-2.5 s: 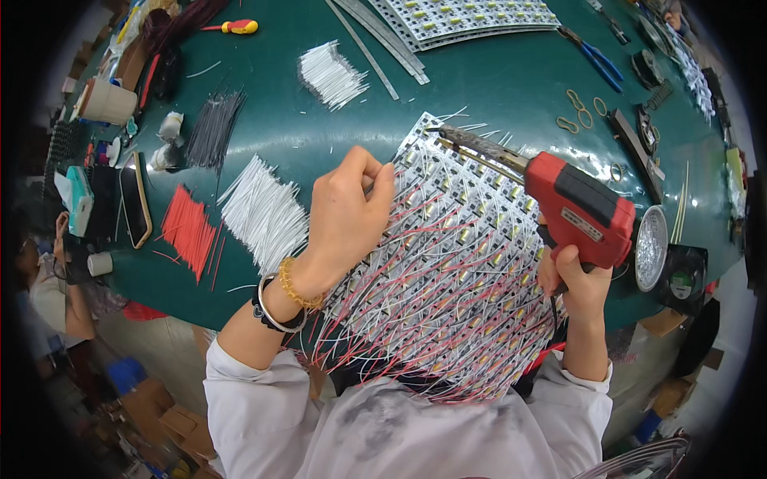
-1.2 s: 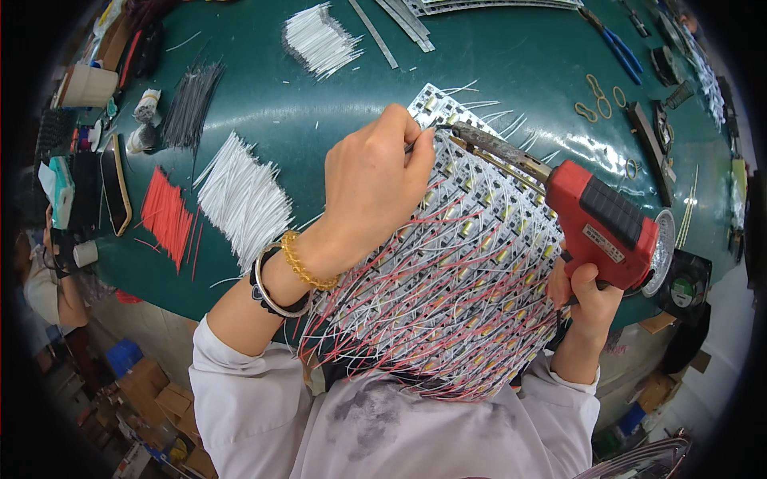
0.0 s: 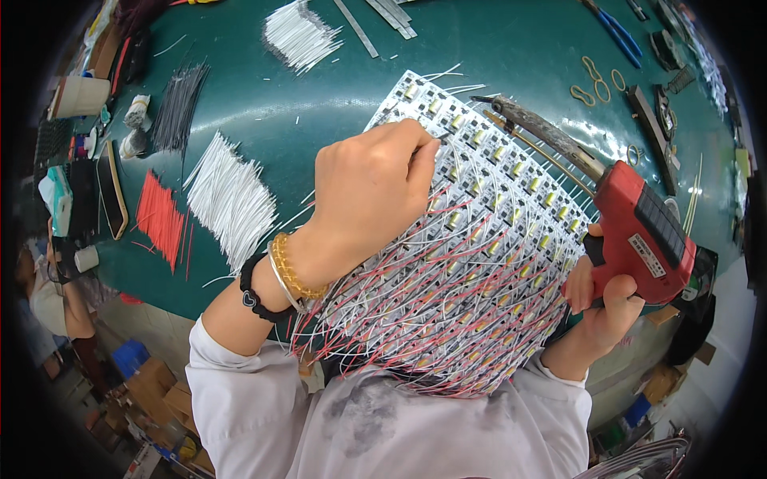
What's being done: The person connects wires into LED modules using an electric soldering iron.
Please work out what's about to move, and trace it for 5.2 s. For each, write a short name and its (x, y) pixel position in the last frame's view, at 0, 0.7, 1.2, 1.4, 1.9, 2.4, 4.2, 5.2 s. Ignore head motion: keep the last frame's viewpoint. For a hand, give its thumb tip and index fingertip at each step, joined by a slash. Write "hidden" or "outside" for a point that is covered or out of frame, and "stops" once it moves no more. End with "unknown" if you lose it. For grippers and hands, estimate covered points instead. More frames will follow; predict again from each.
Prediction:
red soldering gun: (626, 216) (594, 221) (617, 218) (632, 233) (615, 237) (600, 239) (615, 260) (612, 278)
small bunch of black wires: (439, 138) (431, 140) (431, 143) (371, 158) (461, 149) (457, 150) (475, 165) (490, 181)
left hand: (431, 146)/(423, 145) (426, 151)/(410, 160) (424, 148)/(409, 155) (366, 168)/(354, 170) (452, 157)/(435, 164) (453, 158)/(435, 166) (469, 178)/(457, 169) (483, 188)/(477, 181)
right hand: (633, 289)/(603, 219) (581, 289)/(586, 232) (607, 292)/(613, 223) (634, 302)/(612, 237) (619, 309)/(599, 246) (583, 310)/(595, 251) (598, 328)/(602, 271) (601, 344)/(602, 286)

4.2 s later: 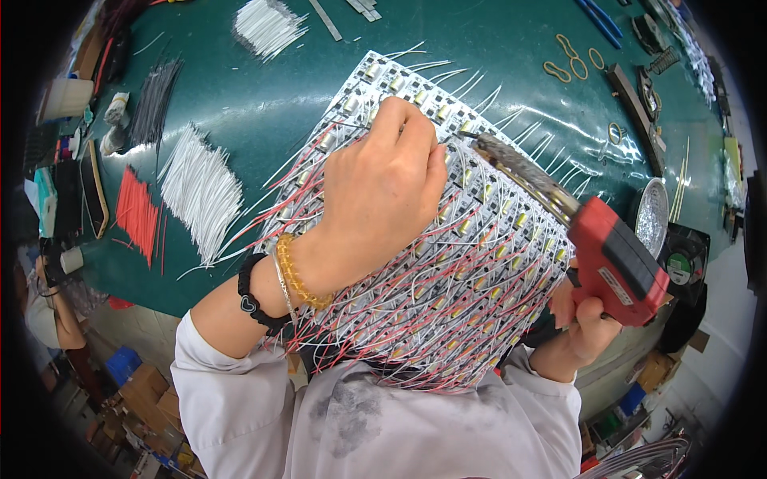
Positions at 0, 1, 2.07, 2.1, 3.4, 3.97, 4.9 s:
red soldering gun: (602, 239) (599, 259) (609, 288) (611, 291) (592, 270) (598, 271) (629, 282)
small bunch of black wires: (445, 141) (462, 158) hidden hidden (485, 169) (486, 168) hidden
left hand: (439, 155)/(426, 146) (455, 166)/(447, 159) (435, 164)/(426, 161) (420, 162)/(413, 161) (473, 176)/(466, 180) (476, 177)/(466, 179) (468, 175)/(458, 180)
right hand: (587, 311)/(589, 253) (591, 329)/(590, 269) (583, 353)/(591, 288) (585, 355)/(593, 290) (574, 333)/(581, 281) (589, 335)/(582, 282) (614, 343)/(603, 278)

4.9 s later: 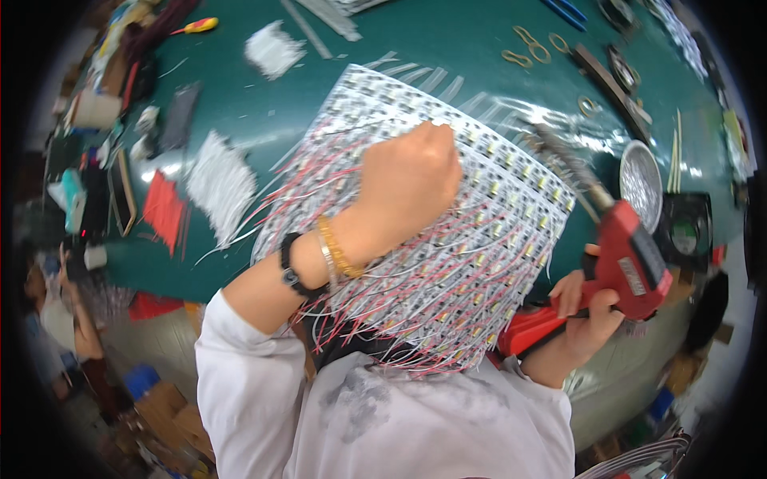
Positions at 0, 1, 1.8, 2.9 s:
red soldering gun: (621, 236) (600, 243) (621, 321) (598, 300)
small bunch of black wires: hidden (196, 98) (502, 183) (498, 180)
left hand: (451, 155)/(442, 160) (192, 104)/(189, 97) (496, 188)/(482, 189) (491, 186)/(477, 189)
right hand: (615, 297)/(596, 241) (588, 291)/(580, 240) (608, 372)/(590, 309) (586, 353)/(586, 297)

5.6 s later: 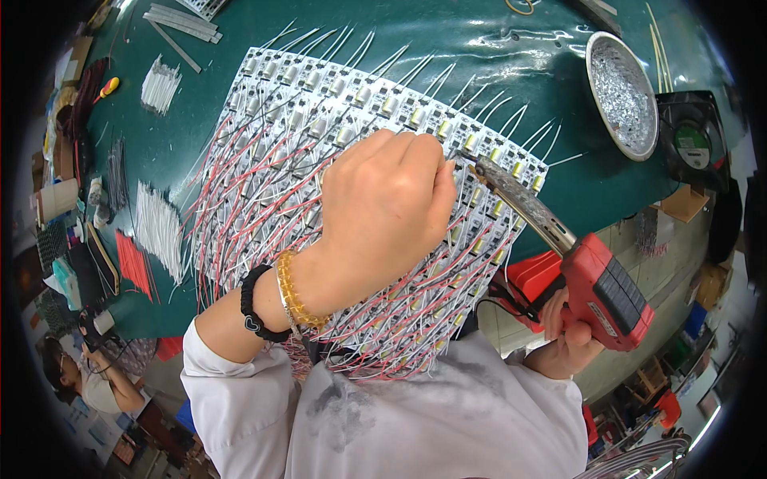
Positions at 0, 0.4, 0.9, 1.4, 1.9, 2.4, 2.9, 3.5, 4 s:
red soldering gun: hidden (605, 278) (622, 286) (605, 289) (604, 298) (619, 305) (601, 288) (602, 291) (629, 304)
small bunch of black wires: (453, 158) (455, 158) (483, 184) (479, 172) (479, 168) (472, 163) (471, 175) (471, 173) (493, 189)
left hand: (443, 166)/(430, 179) (447, 164)/(433, 177) (464, 179)/(454, 179) (471, 181)/(451, 189) (473, 182)/(455, 189) (468, 175)/(452, 180) (459, 185)/(449, 189) (460, 181)/(450, 183) (474, 185)/(467, 186)

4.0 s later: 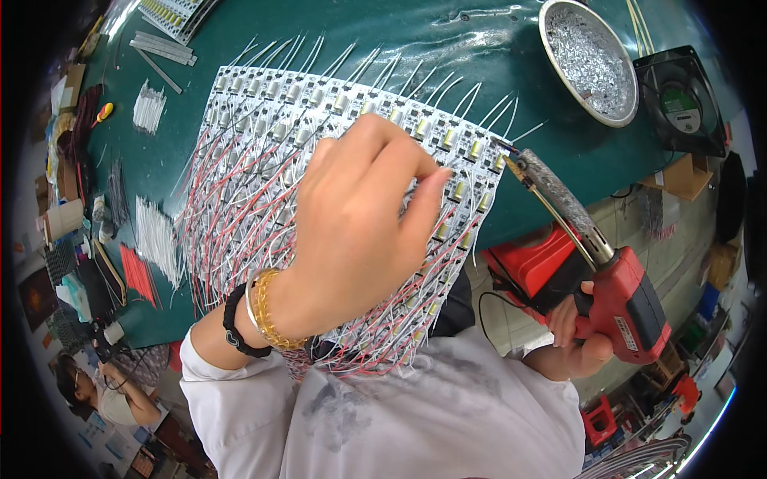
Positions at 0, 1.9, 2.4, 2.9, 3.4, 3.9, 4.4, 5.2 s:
red soldering gun: (622, 285) (610, 292) (603, 291) (630, 284) (628, 235) (722, 271) outside (351, 60)
small bunch of black wires: (446, 170) (484, 165) (487, 165) hidden hidden hidden hidden hidden
small bunch of white wires: hidden hidden hidden hidden (146, 216) (130, 203) (194, 113) (221, 115)
left hand: (427, 168)/(417, 170) (469, 191)/(468, 194) (469, 192)/(469, 192) (476, 195)/(465, 190) (146, 223)/(141, 220) (131, 216)/(131, 221) (194, 117)/(196, 127) (225, 105)/(223, 117)
right hand: (591, 354)/(580, 274) (598, 360)/(587, 287) (588, 355)/(589, 295) (604, 349)/(600, 273) (608, 287)/(594, 222) (660, 304)/(711, 235) (279, 184)/(401, 22) (336, 124)/(379, 106)

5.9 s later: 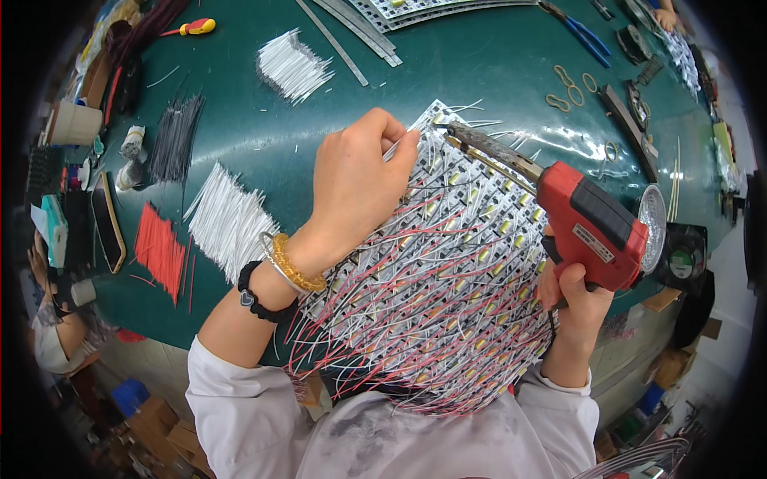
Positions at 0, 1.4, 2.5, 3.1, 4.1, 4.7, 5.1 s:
red soldering gun: (573, 207) (574, 223) (570, 220) (592, 239) (591, 242) (596, 244) (597, 246)
small bunch of white wires: (400, 143) (422, 160) hidden (418, 156) (434, 164) stops
left hand: (414, 138)/(397, 144) (427, 162)/(411, 171) unknown
right hand: (570, 268)/(563, 226) (562, 284)/(568, 243) (555, 272)/(560, 246) (574, 303)/(582, 256) (586, 306)/(576, 261) stops

